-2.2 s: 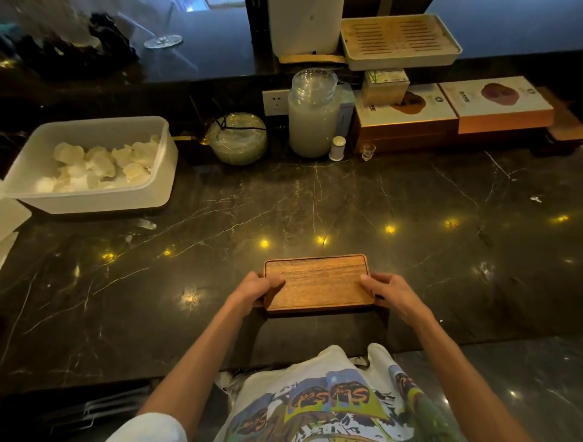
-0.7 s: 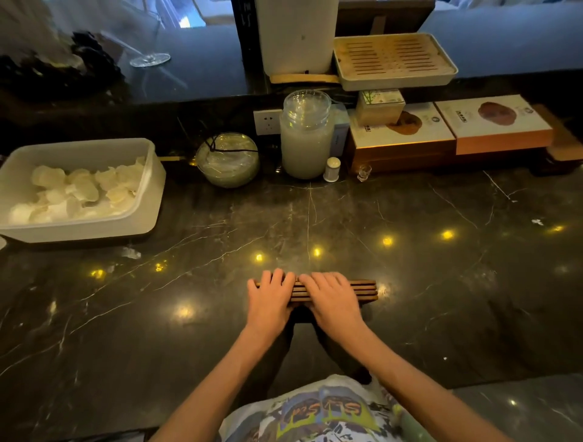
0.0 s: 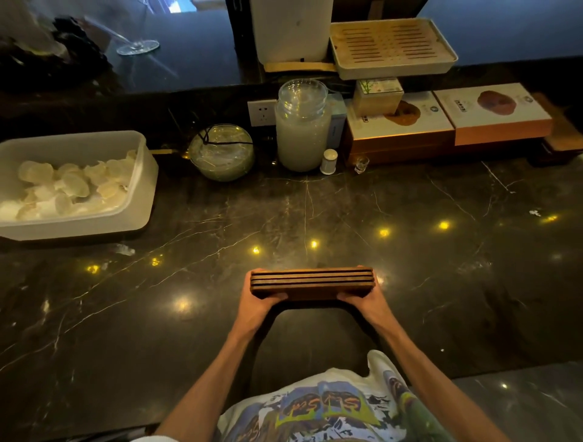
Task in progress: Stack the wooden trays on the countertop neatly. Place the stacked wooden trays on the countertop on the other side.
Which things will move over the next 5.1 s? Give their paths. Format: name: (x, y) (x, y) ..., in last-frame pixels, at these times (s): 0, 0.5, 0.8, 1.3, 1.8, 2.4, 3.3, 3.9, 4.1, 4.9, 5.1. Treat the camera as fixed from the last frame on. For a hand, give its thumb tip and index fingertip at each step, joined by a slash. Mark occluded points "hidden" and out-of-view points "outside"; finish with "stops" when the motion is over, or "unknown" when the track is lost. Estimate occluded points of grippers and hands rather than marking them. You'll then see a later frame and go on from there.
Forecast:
stack of rectangular wooden trays: (312, 283) (313, 279) (318, 285) (291, 288) (319, 340) outside outside outside outside outside outside
left hand: (284, 298)/(270, 274) (284, 291)/(270, 264) (280, 282)/(274, 276) (277, 273)/(269, 284) (326, 313)/(314, 294) outside/(556, 436) outside outside outside outside outside
right hand: (338, 298)/(350, 271) (339, 288)/(348, 263) (349, 289)/(350, 272) (314, 311)/(319, 294) (335, 312)/(337, 304) outside outside outside outside outside outside

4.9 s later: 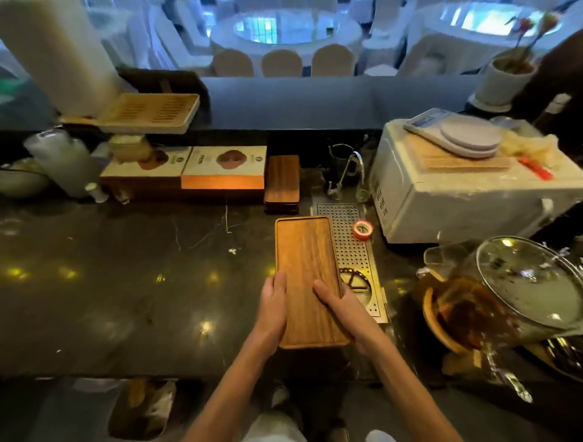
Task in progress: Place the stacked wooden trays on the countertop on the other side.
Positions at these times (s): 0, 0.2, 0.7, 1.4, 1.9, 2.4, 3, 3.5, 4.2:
stack of rectangular wooden trays: (310, 281) (302, 257) (283, 195) (279, 179) (280, 170) (279, 166) stops
left hand: (284, 270)/(289, 273) (279, 248)/(284, 253) (278, 201)/(274, 200) (271, 199)/(259, 195) (272, 187)/(274, 190) (267, 186)/(272, 186) (272, 182)/(276, 185) stops
right hand: (314, 282)/(325, 274) (306, 260)/(321, 253) (284, 200)/(298, 203) (284, 186)/(304, 185) (284, 175)/(294, 176) (287, 171)/(293, 173) (291, 183)/(289, 188) (288, 171)/(292, 177) (288, 169)/(286, 179)

